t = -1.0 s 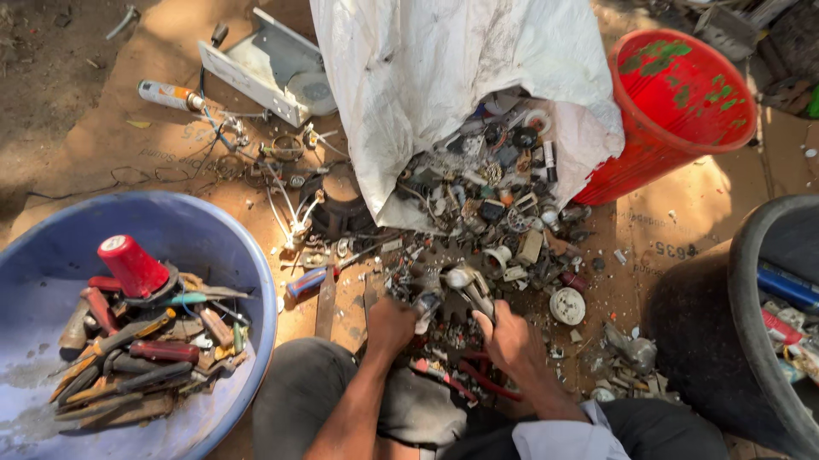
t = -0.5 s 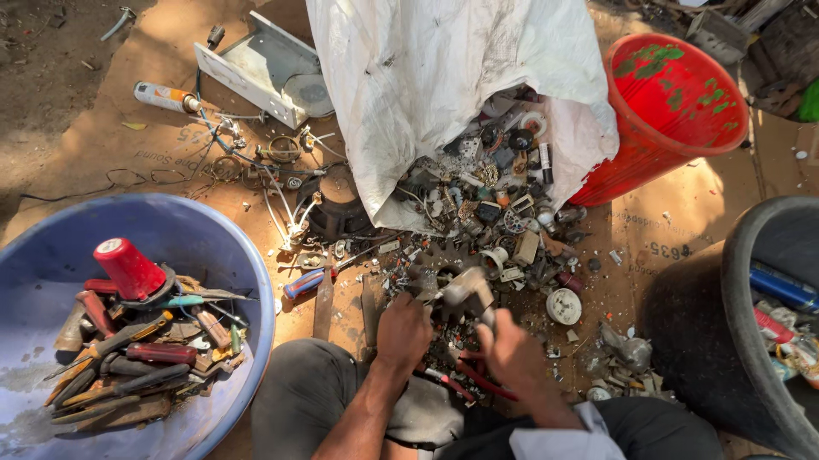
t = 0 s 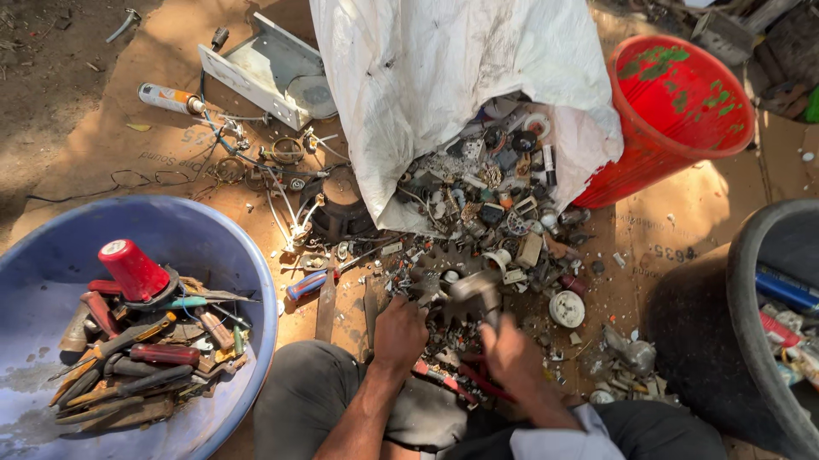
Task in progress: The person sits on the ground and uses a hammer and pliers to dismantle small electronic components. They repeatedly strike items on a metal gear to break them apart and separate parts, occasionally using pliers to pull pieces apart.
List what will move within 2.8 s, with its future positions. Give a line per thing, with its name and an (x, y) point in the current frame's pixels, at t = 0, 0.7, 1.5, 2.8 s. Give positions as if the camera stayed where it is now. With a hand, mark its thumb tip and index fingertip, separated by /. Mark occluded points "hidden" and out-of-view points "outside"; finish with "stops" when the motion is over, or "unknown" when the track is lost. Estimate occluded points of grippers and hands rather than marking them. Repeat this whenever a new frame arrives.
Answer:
metal hammer: (491, 314) (485, 345) stops
small electronic component: (421, 302) (442, 304) hidden hidden
left hand: (424, 314)/(420, 319) (427, 300)/(434, 290) (453, 284)/(451, 279) (461, 284)/(455, 281)
right hand: (483, 330)/(496, 332) (466, 347)/(472, 351) (565, 326)/(559, 319) (514, 323)/(508, 320)

